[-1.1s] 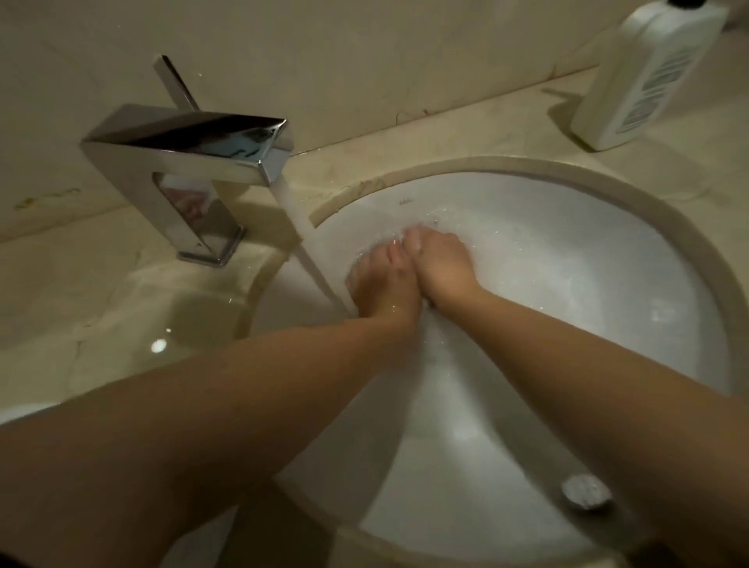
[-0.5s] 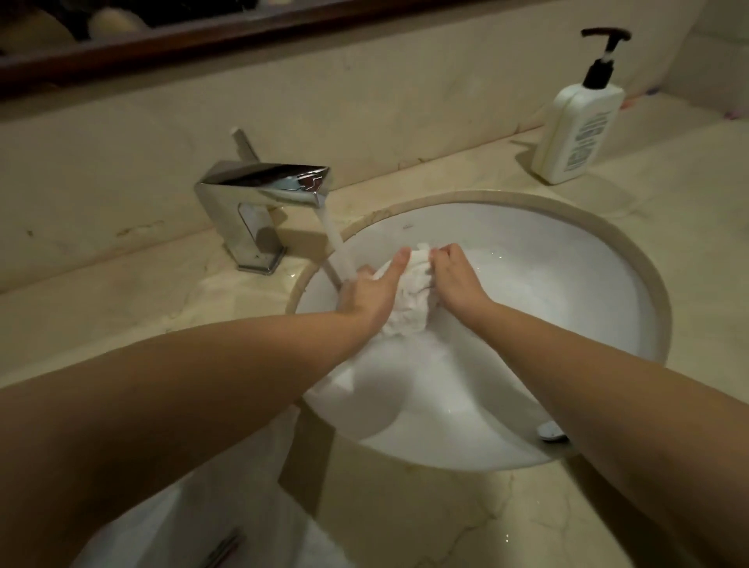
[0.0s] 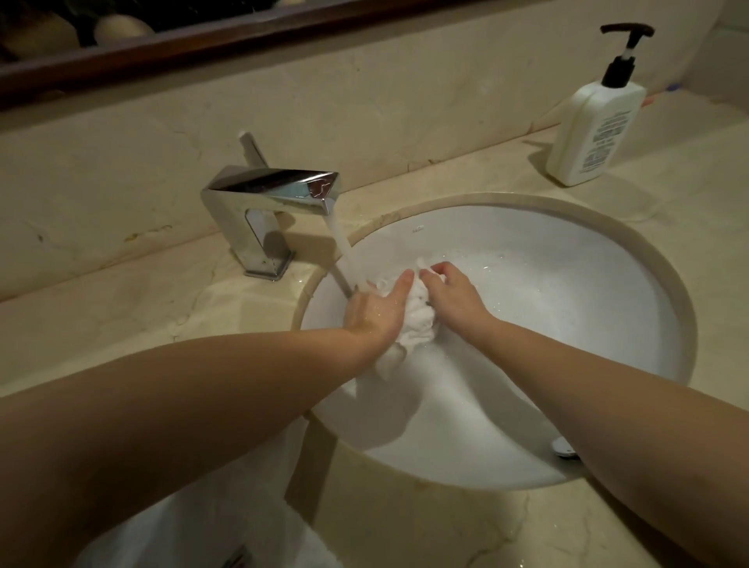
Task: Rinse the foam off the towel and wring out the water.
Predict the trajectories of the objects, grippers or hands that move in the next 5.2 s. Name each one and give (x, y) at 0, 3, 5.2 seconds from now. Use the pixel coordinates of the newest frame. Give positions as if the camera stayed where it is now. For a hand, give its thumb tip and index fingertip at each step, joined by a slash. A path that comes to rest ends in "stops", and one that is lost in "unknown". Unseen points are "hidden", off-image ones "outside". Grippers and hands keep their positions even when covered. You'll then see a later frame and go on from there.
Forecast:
left hand: (406, 265)/(378, 287) (413, 248)/(383, 284) (393, 245)/(389, 275)
right hand: (423, 268)/(424, 273) (432, 256)/(429, 274) (424, 258)/(427, 276)

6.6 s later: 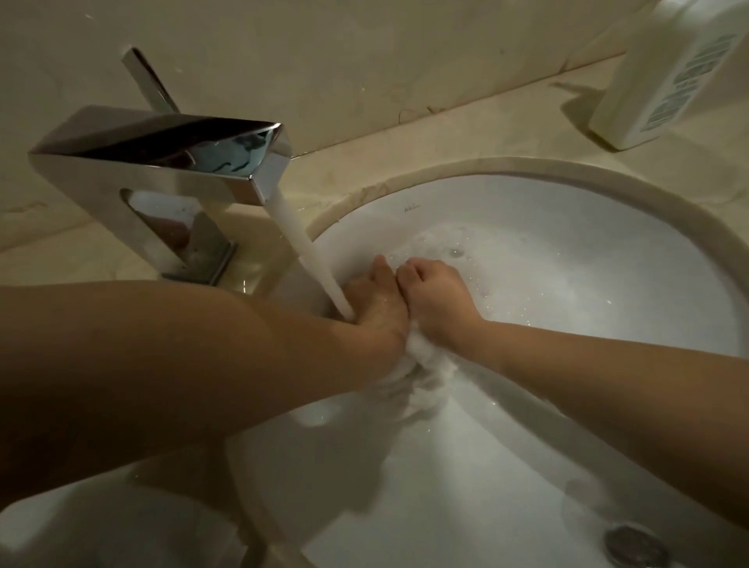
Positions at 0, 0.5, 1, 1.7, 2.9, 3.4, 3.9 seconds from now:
wet white towel: (419, 369) (415, 360) (405, 329) (386, 338) (422, 372) (412, 353) (383, 347)
right hand: (402, 267)/(408, 296) (416, 271)/(419, 262) (431, 250)/(426, 276) (424, 262)/(410, 280) (397, 255)/(394, 293) (413, 260)/(417, 282) (401, 226)/(423, 289)

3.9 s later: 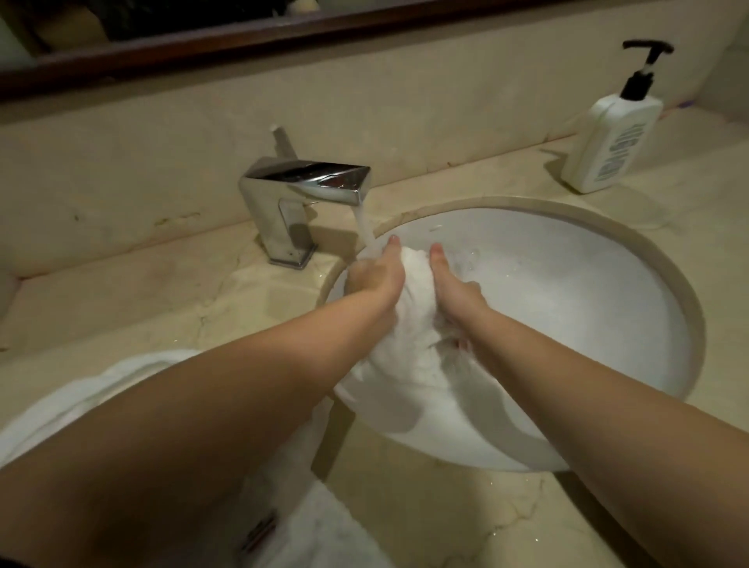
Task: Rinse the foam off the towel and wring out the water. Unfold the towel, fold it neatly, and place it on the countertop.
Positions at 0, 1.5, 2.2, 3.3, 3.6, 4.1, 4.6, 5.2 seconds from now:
wet white towel: (412, 319) (393, 306) (395, 300) (437, 292) (440, 298) (462, 292) (480, 293) (490, 298)
left hand: (394, 228)/(383, 258) (353, 236)/(335, 252) (350, 222)/(357, 235) (436, 229)/(419, 195) (450, 225)/(438, 206) (449, 217)/(450, 221) (515, 213)/(512, 218) (516, 238)/(525, 288)
right hand: (429, 229)/(441, 286) (327, 132)/(311, 150) (325, 114)/(300, 149) (464, 211)/(435, 224) (481, 218)/(450, 229) (516, 215)/(504, 225) (541, 190)/(505, 209) (545, 175)/(498, 211)

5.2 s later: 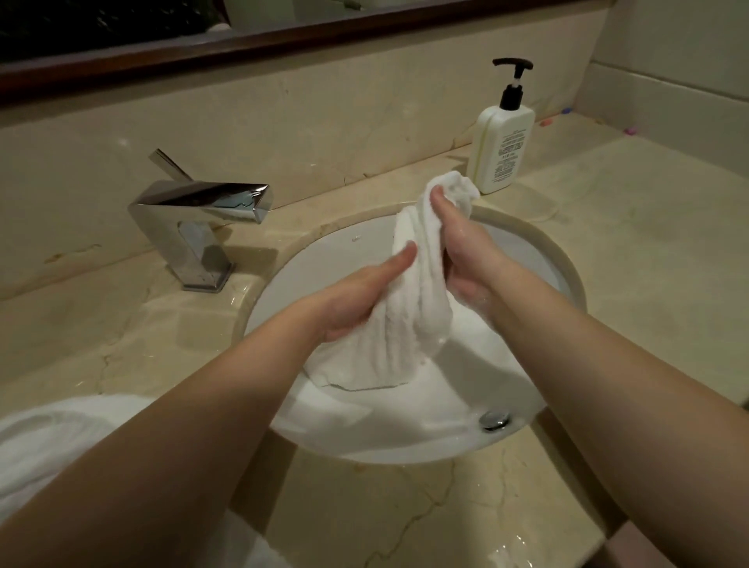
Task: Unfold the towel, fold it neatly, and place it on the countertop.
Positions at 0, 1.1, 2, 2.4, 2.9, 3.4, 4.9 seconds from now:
wet white towel: (404, 299) (386, 276) (497, 254) (504, 276) (449, 301) (436, 314) (449, 306)
left hand: (415, 240)/(435, 285) (388, 163)/(433, 255) (528, 159)/(515, 176) (528, 153)/(534, 182) (431, 197)/(435, 250) (445, 207)/(439, 230) (446, 192)/(452, 206)
right hand: (435, 181)/(404, 216) (411, 191)/(439, 233) (541, 139)/(493, 178) (564, 151)/(480, 211) (426, 258)/(415, 278) (422, 241)/(399, 277) (438, 246)/(426, 272)

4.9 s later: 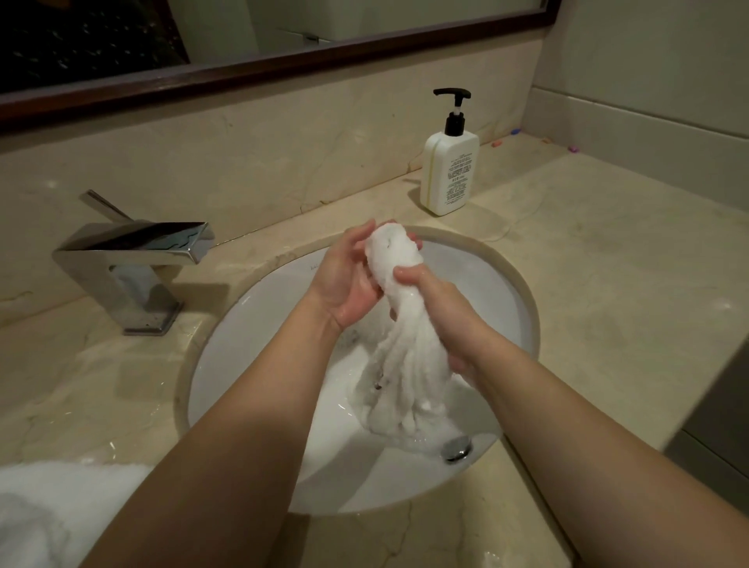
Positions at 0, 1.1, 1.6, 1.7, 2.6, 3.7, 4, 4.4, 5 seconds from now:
wet white towel: (405, 334) (409, 343) (403, 349) (401, 345) (401, 315) (394, 292) (390, 299) (393, 304) (390, 294)
left hand: (393, 220)/(402, 233) (396, 222)/(413, 227) (412, 229)/(414, 208) (410, 228)/(417, 210) (431, 233)/(453, 265) (381, 215)/(386, 227) (381, 226)/(384, 234) (385, 236)/(386, 242) (385, 218)/(385, 240)
right hand: (389, 274)/(381, 300) (388, 267)/(378, 299) (425, 237)/(381, 276) (428, 238)/(391, 286) (411, 208)/(428, 265) (389, 273)/(371, 292) (384, 243)/(371, 283) (374, 255)/(375, 286) (400, 229)/(366, 246)

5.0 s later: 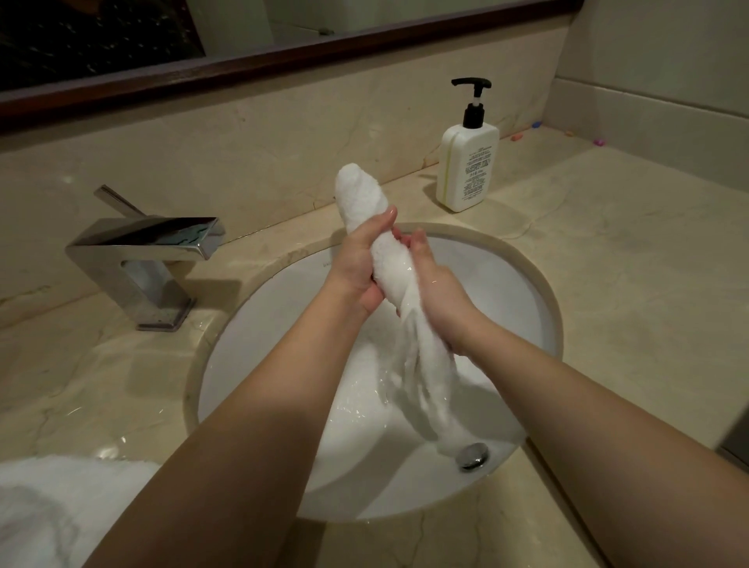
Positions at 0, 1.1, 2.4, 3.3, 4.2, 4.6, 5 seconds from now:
wet white towel: (404, 293) (418, 298) (389, 277) (384, 259) (381, 272) (369, 266) (397, 267)
left hand: (399, 214)/(399, 236) (404, 213)/(413, 219) (393, 212)/(419, 242) (380, 226)/(385, 239) (354, 219)/(377, 233) (381, 237)/(384, 250) (352, 214)/(392, 226)
right hand: (415, 225)/(379, 242) (415, 223)/(376, 260) (414, 215)/(395, 232) (385, 218)/(375, 274) (381, 226)/(354, 252) (373, 250)/(388, 302) (388, 246)/(376, 283)

